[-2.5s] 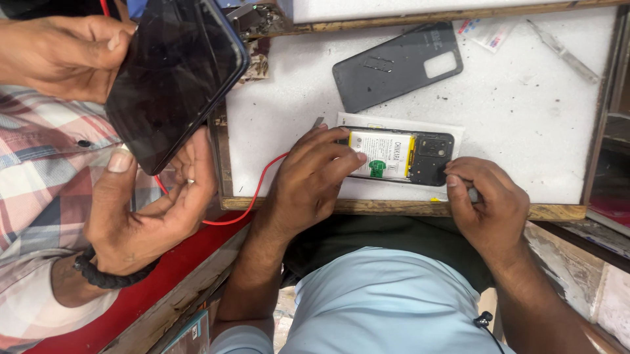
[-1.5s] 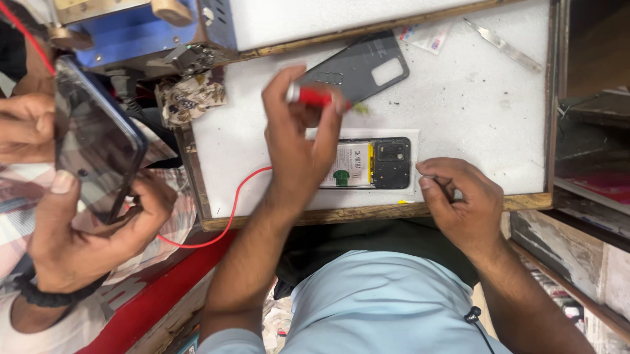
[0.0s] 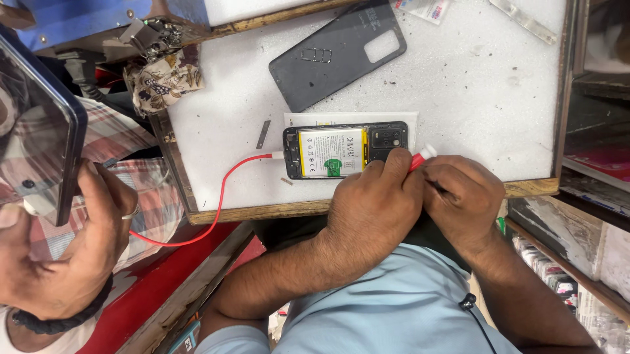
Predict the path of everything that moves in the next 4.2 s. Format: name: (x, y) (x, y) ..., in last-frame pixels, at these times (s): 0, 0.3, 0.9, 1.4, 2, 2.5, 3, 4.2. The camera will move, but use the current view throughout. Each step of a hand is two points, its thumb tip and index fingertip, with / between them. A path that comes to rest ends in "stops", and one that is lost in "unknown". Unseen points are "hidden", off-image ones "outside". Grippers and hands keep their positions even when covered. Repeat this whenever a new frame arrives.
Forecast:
red and white screwdriver: (416, 161) (419, 155) (310, 188) (381, 179) (398, 179) (401, 190) (335, 173) (369, 182)
left hand: (405, 188)/(400, 182) (415, 183)/(408, 177) (341, 190)/(326, 172) (412, 186)/(381, 162) (420, 185)/(399, 170) (422, 190)/(415, 182) (364, 172)/(325, 166) (383, 191)/(394, 184)
right hand: (419, 168)/(429, 173) (422, 169)/(430, 174) (411, 173)/(417, 169) (415, 172)/(419, 165) (417, 167)/(422, 165) (411, 169)/(420, 157) (495, 165)/(473, 178) (416, 160)/(416, 154)

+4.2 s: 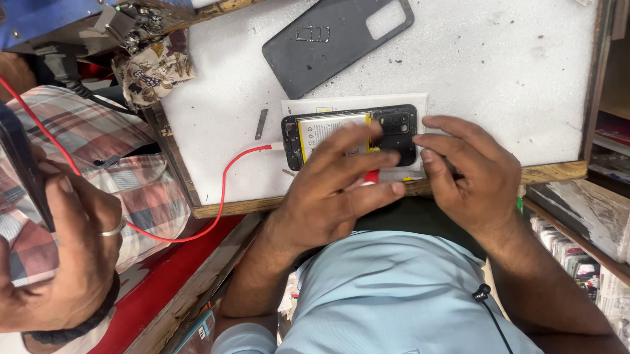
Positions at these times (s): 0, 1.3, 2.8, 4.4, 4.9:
red and white screwdriver: (372, 176) (379, 174) (587, 58) stops
left hand: (386, 186)/(398, 180) (390, 195)/(403, 192) (38, 206)/(130, 176) (89, 183)/(137, 165) (97, 190)/(147, 170)
right hand: (425, 150)/(424, 143) (407, 164)/(394, 146) (514, 128)/(509, 117) unknown

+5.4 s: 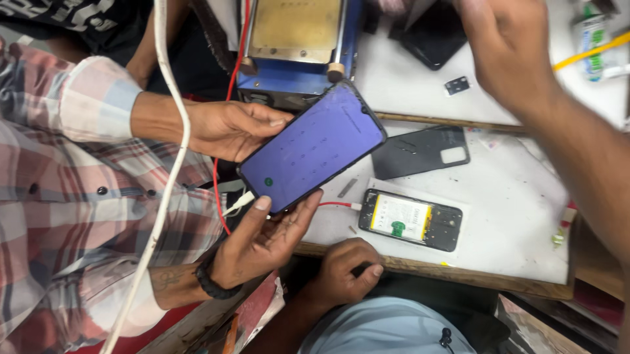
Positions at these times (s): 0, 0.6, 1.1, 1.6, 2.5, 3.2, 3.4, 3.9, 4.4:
opened phone with exposed battery: (411, 220) (411, 220) (411, 220) (411, 220) (416, 232) (416, 229) (416, 229) (422, 230) (429, 232)
pink floral cloth: hidden outside (382, 298) (414, 232) (379, 211) (369, 227) (374, 236) (384, 249) (449, 259)
left hand: (276, 191)/(326, 193) outside (381, 334)/(378, 296) (409, 244)/(411, 224) (370, 232)/(381, 204) (361, 245)/(369, 218) (369, 258)/(376, 233) (387, 276)/(396, 249) (432, 275)/(455, 252)
right hand: (478, 10)/(468, 24) (561, 330)/(548, 340) (374, 313)/(379, 288) (451, 269)/(479, 218) (442, 268)/(470, 224) (441, 267)/(470, 223) (441, 267)/(470, 222) (440, 265)/(473, 213) (457, 275)/(482, 221)

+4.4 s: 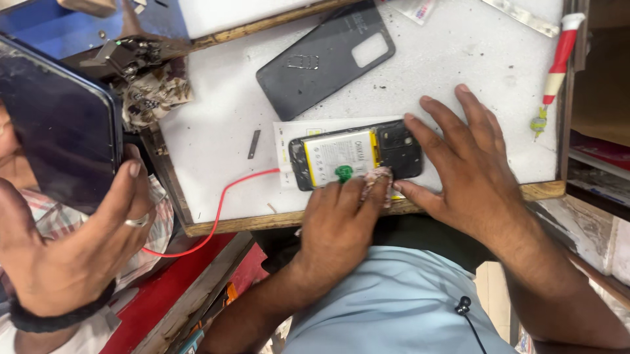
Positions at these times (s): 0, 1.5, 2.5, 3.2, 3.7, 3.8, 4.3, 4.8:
opened phone with exposed battery: (355, 154) (346, 151) (343, 154) (342, 153) (336, 158) (335, 159) (323, 174) (314, 174)
pink floral cloth: (377, 184) (383, 158) (383, 151) (381, 153) (382, 149) (383, 145) (382, 151) (373, 152)
left hand: (364, 207)/(380, 174) (380, 184)/(391, 146) (387, 179)/(393, 143) (380, 179)/(389, 144) (383, 179)/(385, 141) (383, 181)/(385, 143) (366, 181)/(370, 141) (363, 189)/(369, 150)
right hand: (401, 192)/(409, 121) (394, 198)/(401, 131) (394, 200)/(398, 132) (392, 200)/(397, 133) (386, 199)/(395, 133) stops

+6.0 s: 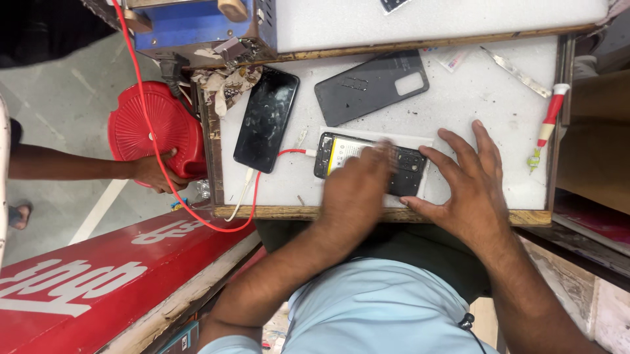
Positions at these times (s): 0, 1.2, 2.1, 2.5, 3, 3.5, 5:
opened phone with exposed battery: (371, 164) (381, 163) (389, 173) (399, 174) (397, 178) stops
pink floral cloth: (382, 155) (219, 146) stops
small thin metal blade: (300, 138) (300, 138) hidden hidden hidden (380, 153) hidden
left hand: (371, 171)/(379, 139) (378, 184)/(369, 131) (330, 160)/(335, 144) (369, 159)/(381, 137) (371, 159)/(380, 138) (368, 158)/(379, 140) (372, 160)/(381, 147)
right hand: (408, 204)/(423, 150) (428, 185)/(441, 141) (404, 207)/(407, 171) (402, 207)/(406, 173) (400, 209)/(406, 177) stops

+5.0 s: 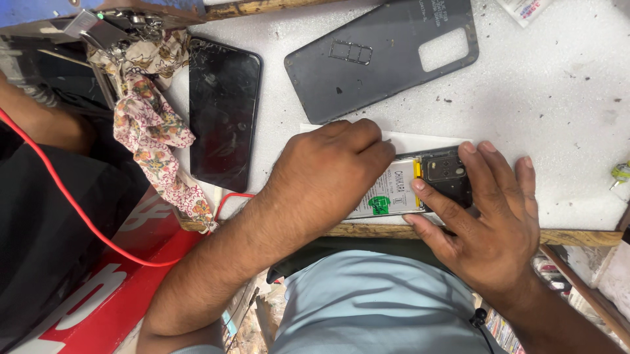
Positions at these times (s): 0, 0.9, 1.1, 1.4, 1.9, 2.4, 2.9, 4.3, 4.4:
opened phone with exposed battery: (402, 185) (395, 184) (399, 188) (396, 183) (397, 182) (394, 179) (398, 176) (393, 175) (392, 174)
left hand: (369, 170)/(383, 151) (373, 165)/(378, 156) (393, 160)/(396, 152) (381, 156)/(385, 151) (408, 135)/(406, 127) (286, 161)/(291, 146) (303, 156)/(303, 147) (289, 227)/(291, 212) (285, 225)/(288, 212)
right hand: (406, 226)/(416, 187) (406, 225)/(414, 186) (407, 227)/(415, 188) (407, 226)/(414, 187) (407, 224)/(415, 185) (407, 219)/(416, 182) (409, 216)/(421, 181) (397, 213)/(402, 167) (396, 212)/(400, 167)

